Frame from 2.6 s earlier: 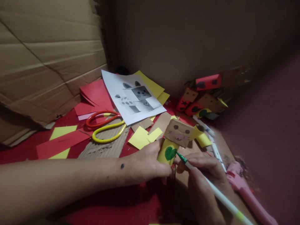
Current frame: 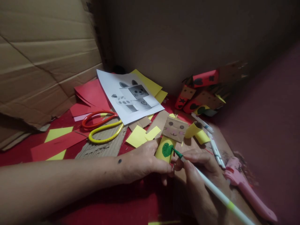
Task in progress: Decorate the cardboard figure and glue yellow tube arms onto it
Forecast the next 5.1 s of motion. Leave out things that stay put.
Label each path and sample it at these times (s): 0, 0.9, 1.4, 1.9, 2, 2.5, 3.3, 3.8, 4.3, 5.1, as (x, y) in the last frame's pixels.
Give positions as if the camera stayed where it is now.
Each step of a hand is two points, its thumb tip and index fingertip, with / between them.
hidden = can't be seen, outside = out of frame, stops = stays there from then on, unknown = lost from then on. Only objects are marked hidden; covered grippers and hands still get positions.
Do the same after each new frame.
left hand: (176, 173)/(177, 164) (175, 173)/(178, 164) (173, 174)/(177, 163) (173, 174)/(176, 163) (174, 173)/(178, 167) (175, 175)/(177, 167) (176, 176)/(176, 167) (176, 175)/(176, 162) (177, 175)/(176, 161) (174, 174)/(177, 146)
right hand: (186, 160)/(186, 163) (186, 158)/(187, 161) (187, 160)/(187, 164) (186, 159)/(186, 162) (186, 160)/(186, 163) (182, 159)/(182, 163) (182, 159)/(182, 162) (185, 160)/(183, 162) (185, 161)/(185, 163) (179, 161)/(179, 163)

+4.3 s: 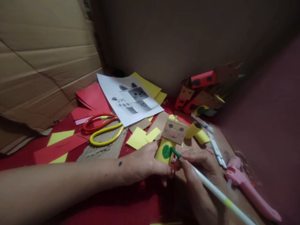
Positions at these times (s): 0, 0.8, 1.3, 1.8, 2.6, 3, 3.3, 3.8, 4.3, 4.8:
cardboard figure with yellow body and green heart: (170, 141) (170, 143) (170, 143) (170, 143) (169, 140) (168, 139) (165, 133) (160, 123) stops
white marker with green tip: (212, 187) (208, 187) (207, 188) (205, 190) (212, 190) (217, 186) (210, 186) (198, 179) (195, 179) (192, 176)
left hand: (177, 176)/(176, 161) (174, 174)/(177, 146) (174, 175)/(176, 145) (177, 175)/(179, 146) (179, 174)/(175, 154) (176, 172)/(174, 155) (177, 159)/(169, 149) (171, 147)/(165, 136) (169, 144)/(163, 132) (173, 151)/(167, 136)
right hand: (185, 161)/(185, 163) (179, 161)/(178, 163) (179, 163)/(178, 165) (176, 164)/(175, 167) (182, 163)/(181, 168) (189, 159)/(189, 157) (186, 161)/(188, 153) (182, 157)/(181, 152) (180, 158)/(178, 155) (177, 155)/(175, 152)

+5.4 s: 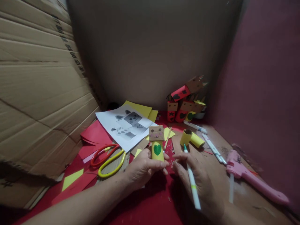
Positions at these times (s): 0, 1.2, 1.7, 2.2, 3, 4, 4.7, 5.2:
cardboard figure with yellow body and green heart: (157, 142) (164, 147) (179, 160) (208, 150) (209, 146) (234, 141) (250, 141) (228, 147)
white marker with green tip: (192, 178) (202, 169) (205, 175) (240, 165) (238, 159) (271, 159) (298, 163) (268, 163)
yellow paper-covered tube: (197, 140) (197, 140) (197, 140) (197, 140) (197, 140) (197, 140) (208, 125) (185, 127)
left hand: (171, 166)/(167, 158) (164, 165)/(165, 148) (170, 180)/(176, 154) (157, 166)/(164, 144) (160, 167)/(167, 148) (196, 140)/(204, 130) (206, 129)/(207, 124) (194, 126)/(190, 123)
right hand: (176, 163)/(173, 160) (183, 159)/(187, 144) (182, 165)/(190, 143) (214, 152)/(224, 137) (212, 148)/(222, 135) (238, 142)/(253, 132) (260, 141)/(274, 131) (238, 146)/(242, 134)

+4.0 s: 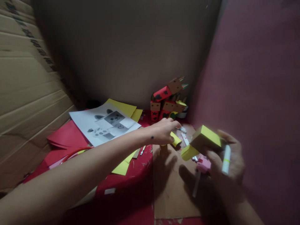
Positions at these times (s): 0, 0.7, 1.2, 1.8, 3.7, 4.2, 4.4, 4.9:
cardboard figure with yellow body and green heart: (202, 142) (211, 142) (195, 148) (174, 154) (183, 150) stops
white marker with green tip: (227, 159) (244, 162) (224, 162) (198, 165) (202, 177) (199, 190) (197, 196) (194, 215)
yellow paper-covered tube: (175, 140) (184, 126) (155, 131) (135, 147) (132, 147) (155, 170) (157, 173) (153, 178)
left hand: (172, 141)/(181, 131) (183, 130)/(185, 125) (162, 131)/(163, 126) (138, 146)/(146, 144) (135, 142)/(144, 143) (161, 178)/(159, 172) (160, 181)/(160, 164) (111, 193)/(108, 197)
right hand: (203, 144)/(218, 134) (219, 143)/(232, 134) (203, 148)/(209, 135) (176, 156)/(185, 139) (180, 170)/(195, 150) unknown

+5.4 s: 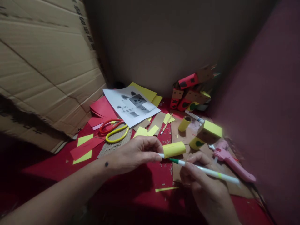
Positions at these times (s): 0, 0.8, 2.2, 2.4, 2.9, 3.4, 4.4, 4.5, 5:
white marker with green tip: (206, 171) (212, 176) (181, 218) (183, 208) (185, 192) (187, 180) hidden hidden hidden
small white marker cap: (161, 156) (181, 169) (162, 214) (164, 200) (169, 176) (171, 161) hidden hidden hidden
yellow paper-covered tube: (174, 149) (174, 149) (168, 141) (166, 140) (167, 142) (153, 119) (167, 130) (167, 132) (166, 136)
left hand: (165, 158)/(162, 159) (179, 169)/(177, 174) (159, 148)/(159, 144) (158, 145)/(157, 142) (160, 151)/(158, 145) (150, 125)/(148, 128) (161, 126)/(159, 126) (163, 125)/(160, 128) (158, 128)/(159, 134)
right hand: (186, 162)/(189, 165) (193, 170)/(196, 176) (171, 192)/(165, 181) (160, 219)/outside unknown

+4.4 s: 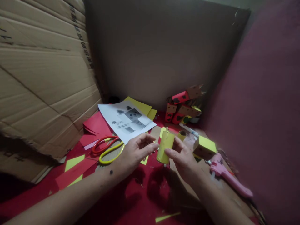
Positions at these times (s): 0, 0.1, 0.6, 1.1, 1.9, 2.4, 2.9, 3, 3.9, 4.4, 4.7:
yellow paper-covered tube: (165, 148) (166, 150) (165, 154) (165, 159) (165, 164) (166, 163) (165, 162) (165, 162) (166, 172) (166, 173) (166, 175)
left hand: (160, 145)/(157, 143) (162, 144)/(159, 146) (157, 146)/(157, 152) (159, 150)/(160, 153) (158, 152)/(156, 157) (158, 152)/(159, 158) (155, 155)/(154, 161) (155, 156)/(154, 161) (160, 159)/(157, 162) (158, 161)/(157, 167) (157, 164)/(155, 167)
right hand: (164, 147)/(162, 137) (162, 150)/(163, 140) (160, 160)/(163, 142) (158, 160)/(160, 148) (157, 166)/(158, 153) (159, 166)/(162, 145) (160, 168)/(162, 145) (160, 168)/(161, 145) (160, 161)/(164, 157) (161, 165)/(162, 163) (161, 165)/(162, 163)

